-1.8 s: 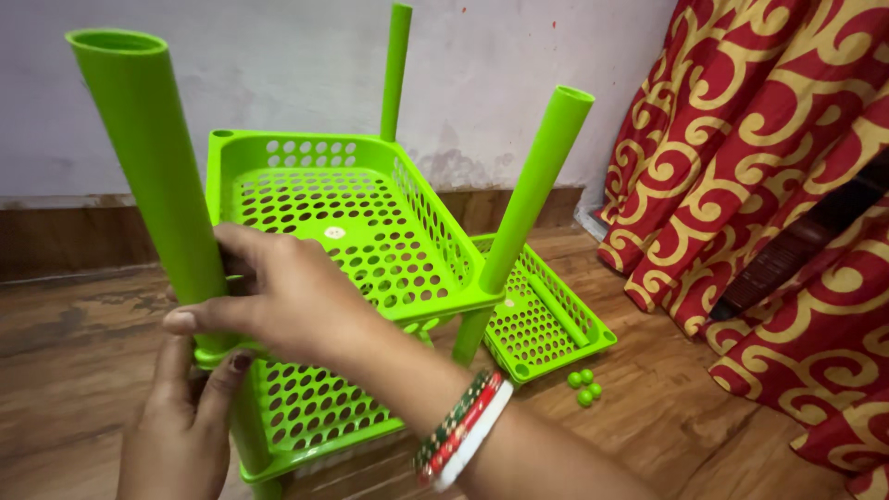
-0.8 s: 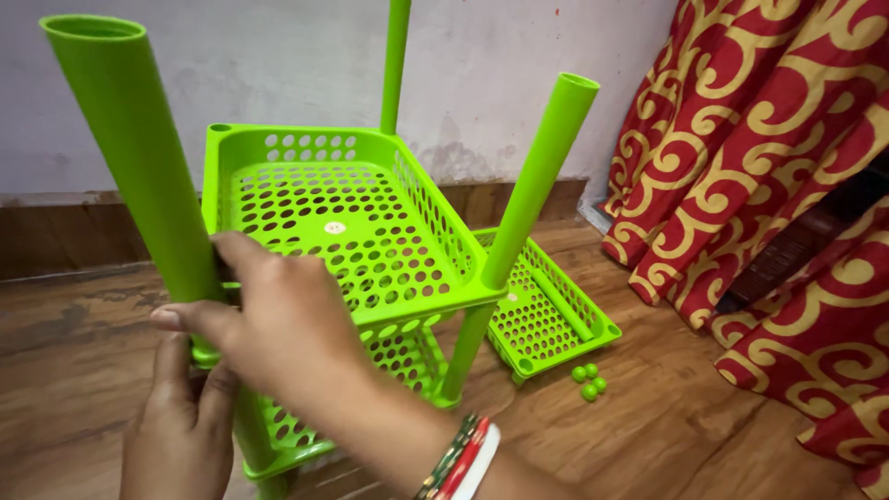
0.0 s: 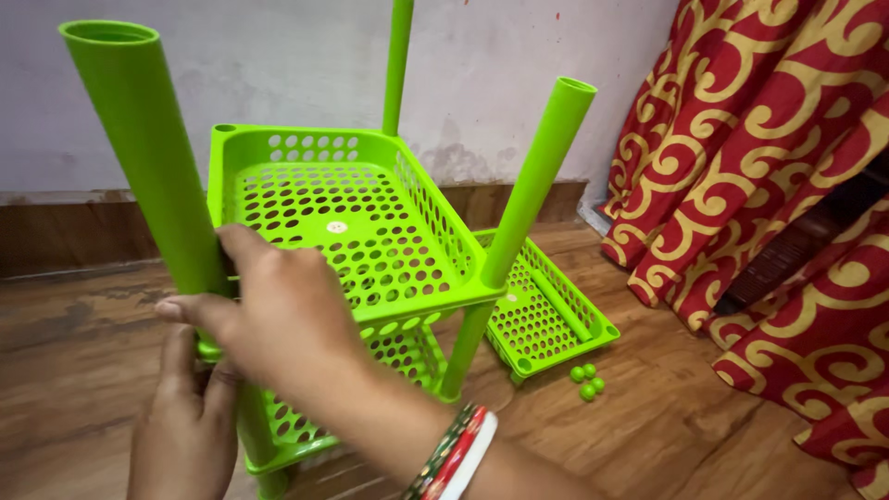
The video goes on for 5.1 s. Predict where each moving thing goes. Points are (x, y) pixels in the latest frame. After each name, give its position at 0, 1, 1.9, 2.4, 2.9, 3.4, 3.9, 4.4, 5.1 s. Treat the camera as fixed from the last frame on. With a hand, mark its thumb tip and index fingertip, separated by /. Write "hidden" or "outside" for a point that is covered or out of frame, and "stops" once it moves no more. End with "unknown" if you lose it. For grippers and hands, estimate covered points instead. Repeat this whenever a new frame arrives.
green plastic tube: (165, 189) (175, 193) (170, 193) (170, 192) (176, 200) (169, 198) (176, 212) (175, 214) (163, 219)
right hand: (161, 308)/(213, 257) (159, 307)/(219, 252) (151, 307)/(214, 249) (169, 309)/(194, 240) (164, 317)/(199, 223) (155, 311)/(210, 254) (183, 326)/(184, 251) (151, 311)/(214, 256) (143, 309)/(187, 244)

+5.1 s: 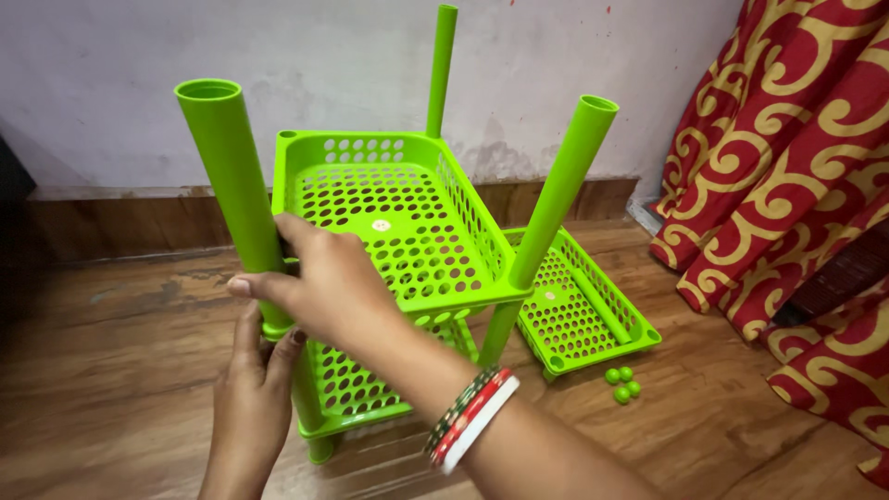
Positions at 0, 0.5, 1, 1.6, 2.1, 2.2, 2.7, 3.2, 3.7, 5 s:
green tiered plastic basket rack: (389, 256) (394, 250) (385, 257) (378, 256) (354, 255) (340, 262) (348, 268) (361, 252) (364, 263) (350, 245)
green plastic tube: (246, 211) (260, 214) (281, 206) (262, 211) (413, 227) (479, 216) (563, 199) (587, 155) (603, 152) (603, 119)
left hand: (297, 330)/(275, 296) (299, 335)/(272, 296) (294, 339)/(276, 294) (292, 268)/(300, 265) (365, 300)/(351, 284) (411, 298)/(381, 285) (428, 314)/(420, 314) (230, 281)/(173, 257) (291, 312)/(206, 287) (639, 320)/(600, 311)
right hand: (230, 286)/(264, 232) (251, 288)/(260, 224) (250, 277)/(288, 242) (379, 329)/(374, 317) (472, 310)/(457, 278) (492, 301)/(478, 251) (500, 276)/(504, 252) (520, 233)/(537, 224) (530, 234)/(538, 224) (617, 336)/(622, 334)

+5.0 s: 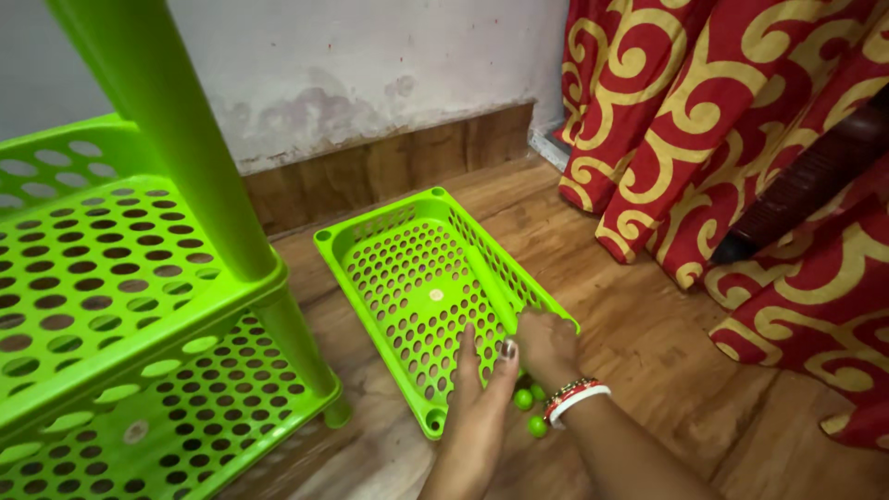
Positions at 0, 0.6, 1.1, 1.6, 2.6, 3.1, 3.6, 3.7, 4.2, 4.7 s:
green tiered plastic basket rack: (83, 340) (83, 340) (83, 340) (83, 290) (153, 303) (160, 299) (170, 308) stops
green plastic tube: (493, 292) (507, 304) (169, 244) hidden hidden hidden hidden hidden hidden hidden
left hand: (508, 348)/(471, 324) (498, 379)/(461, 348) outside/(80, 402) unknown
right hand: (519, 334)/(528, 327) (492, 363)/(482, 362) outside/(25, 416) unknown

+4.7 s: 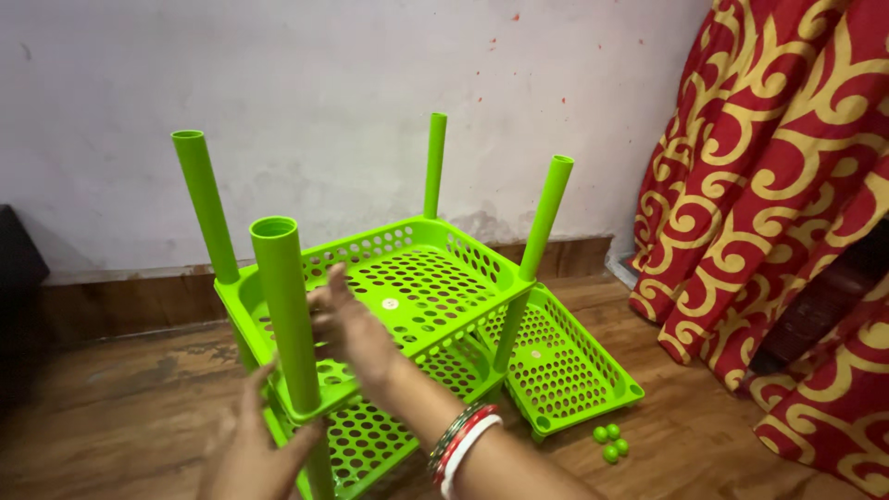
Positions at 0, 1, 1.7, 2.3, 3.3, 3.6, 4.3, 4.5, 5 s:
green plastic tube: (290, 319) (284, 306) (282, 313) (283, 308) (283, 304) (279, 304) (274, 307) (277, 304) (280, 302)
left hand: (317, 426)/(262, 366) (324, 341)/(312, 355) (318, 333)/(297, 348) (327, 317)/(315, 343) (334, 312)/(318, 339) (329, 305)/(314, 325) (322, 333)/(300, 347) (325, 315)/(311, 333) (331, 315)/(318, 340)
right hand: (330, 273)/(300, 320) (331, 353)/(356, 356) (333, 363)/(342, 366) (328, 357)/(341, 357) (319, 366)/(320, 362) (318, 357)/(330, 358) (316, 366)/(332, 362) (319, 353)/(327, 352) (321, 360)/(327, 354)

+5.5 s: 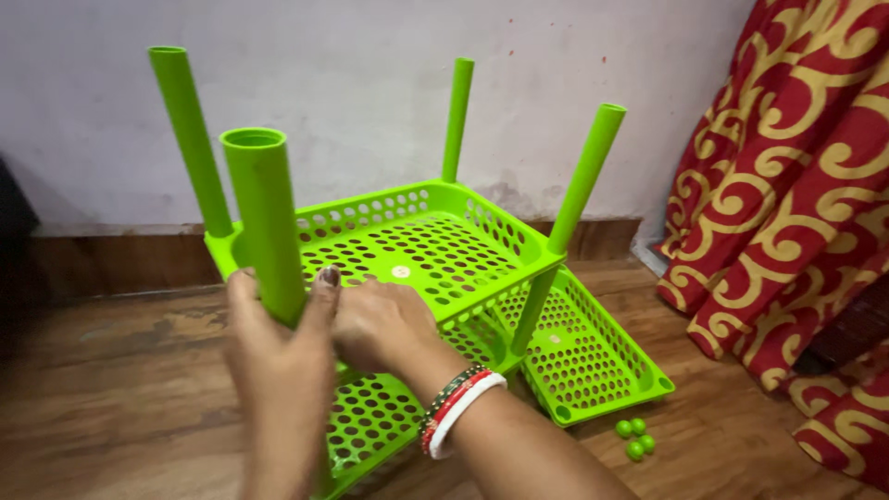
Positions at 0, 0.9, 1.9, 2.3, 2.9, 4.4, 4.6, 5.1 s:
left hand: (330, 278)/(299, 281) (315, 257)/(296, 280) (322, 257)/(307, 291) (327, 296)/(309, 324) (332, 288)/(317, 313) (322, 250)/(312, 277) (325, 286)/(308, 308) (335, 270)/(267, 277)
right hand: (323, 329)/(322, 312) (325, 332)/(337, 324) (332, 335)/(337, 335) (309, 347)/(314, 346) (318, 340)/(321, 330) (329, 335)/(335, 332) (304, 342)/(321, 334) (317, 326)/(329, 315)

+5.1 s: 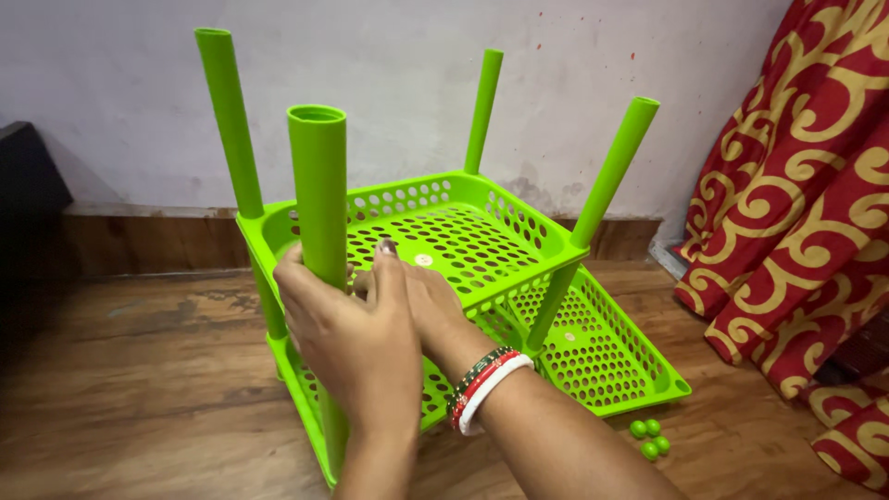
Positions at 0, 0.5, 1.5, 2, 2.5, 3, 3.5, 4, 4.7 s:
left hand: (382, 244)/(317, 248) (368, 265)/(353, 285) (368, 262)/(357, 278) (365, 287)/(344, 299) (369, 234)/(331, 256) (350, 262)/(349, 279) (357, 245)/(342, 259) (364, 293)/(343, 307) (370, 288)/(350, 308)
right hand: (350, 303)/(361, 294) (342, 313)/(350, 309) (348, 311)/(361, 311) (356, 311)/(357, 310) (348, 306)/(358, 304) (353, 311)/(361, 313) (362, 304)/(366, 306) (356, 315)/(366, 322) (365, 310)/(369, 311)

